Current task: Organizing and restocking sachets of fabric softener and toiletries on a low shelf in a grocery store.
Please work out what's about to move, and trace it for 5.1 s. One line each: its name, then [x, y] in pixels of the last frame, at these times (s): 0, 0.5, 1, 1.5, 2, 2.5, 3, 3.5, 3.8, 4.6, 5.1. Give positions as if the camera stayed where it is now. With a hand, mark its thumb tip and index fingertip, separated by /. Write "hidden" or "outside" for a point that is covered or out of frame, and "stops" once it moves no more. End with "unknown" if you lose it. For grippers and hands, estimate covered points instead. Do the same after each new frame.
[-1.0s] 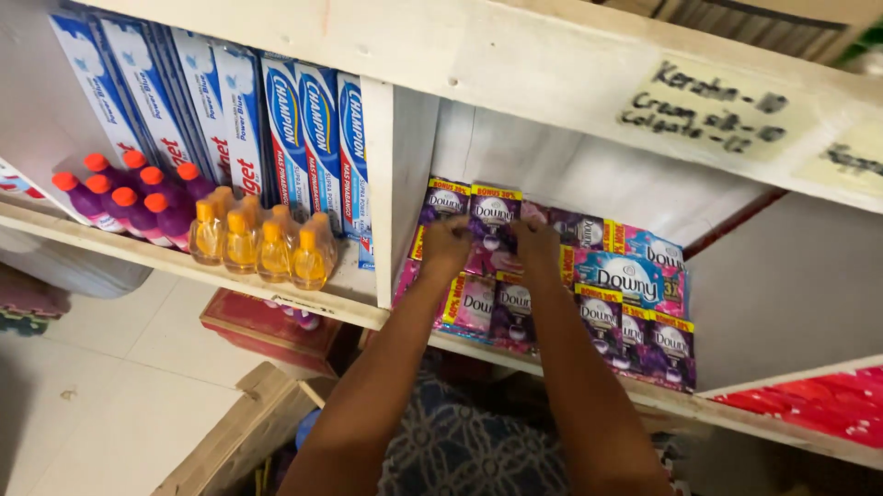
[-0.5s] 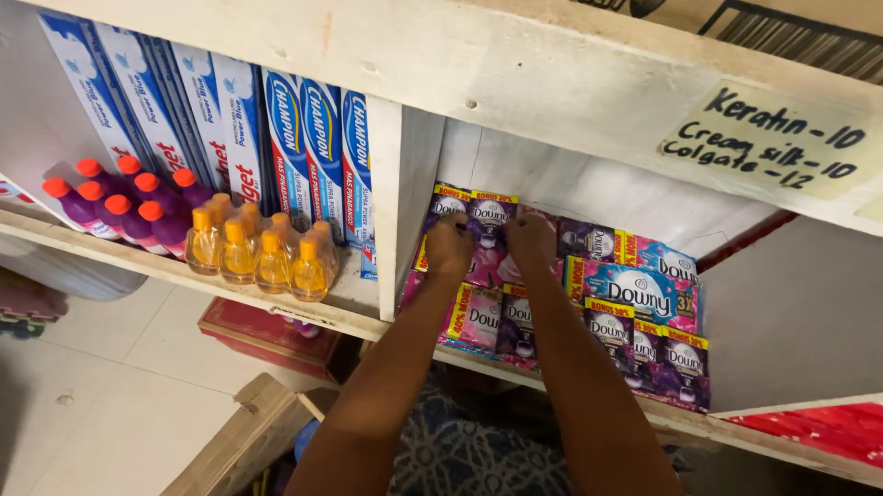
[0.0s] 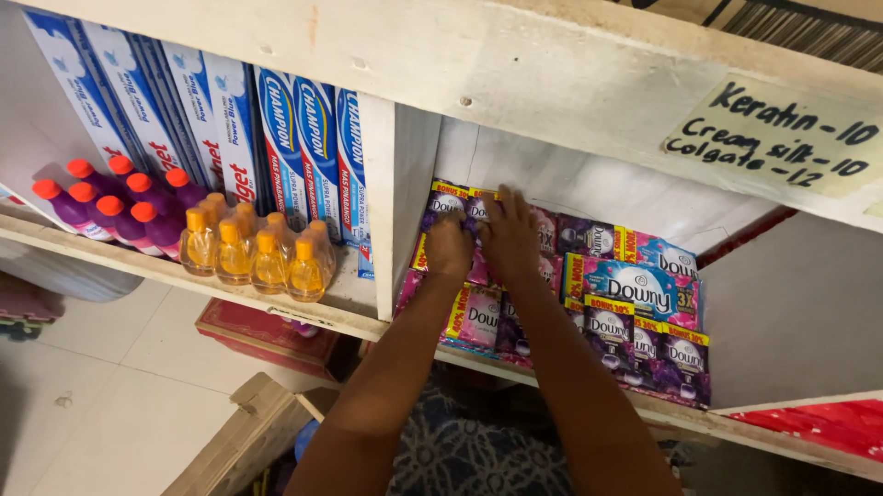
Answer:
purple Downy sachet: [608, 332] [608, 332] [608, 332] [608, 332] [608, 332] [602, 339] [619, 354] [556, 399] [549, 401] [531, 405] [506, 392]
left hand: [466, 228]/[465, 217] [465, 232]/[451, 205] [470, 242]/[465, 208] [519, 249]/[515, 213] [531, 252]/[534, 215] [510, 376]/[518, 347] [532, 368]/[534, 337] [534, 385]/[579, 370] [489, 432]/[524, 387] [496, 369]/[535, 361] [468, 374]/[513, 338]
right hand: [482, 225]/[492, 193] [473, 230]/[478, 200] [476, 231]/[480, 202] [652, 318]/[655, 298] [642, 338]/[659, 330] [628, 312]/[637, 311] [666, 335]/[663, 337] [525, 440]/[547, 399] [497, 428]/[520, 372] [602, 373]/[581, 346] [490, 450]/[504, 420]

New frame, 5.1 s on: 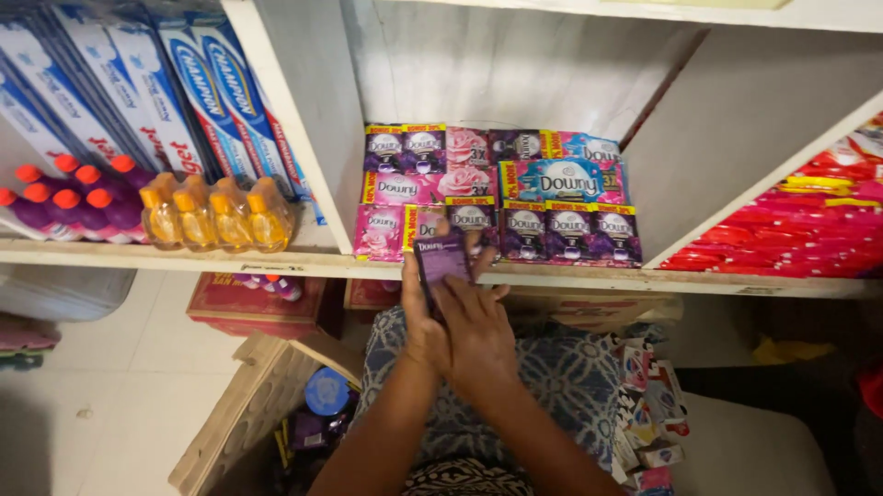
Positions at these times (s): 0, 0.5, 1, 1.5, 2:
purple Downy sachet: [446, 270] [442, 266] [439, 262] [469, 202] [466, 159]
left hand: [408, 259]/[443, 225] [415, 253]/[459, 215] [423, 249]/[423, 229] [452, 214]/[437, 189] [450, 162]/[438, 146]
right hand: [437, 314]/[446, 290] [492, 297]/[486, 247] [464, 284]/[452, 270] [495, 201]/[491, 201] [483, 158]/[486, 162]

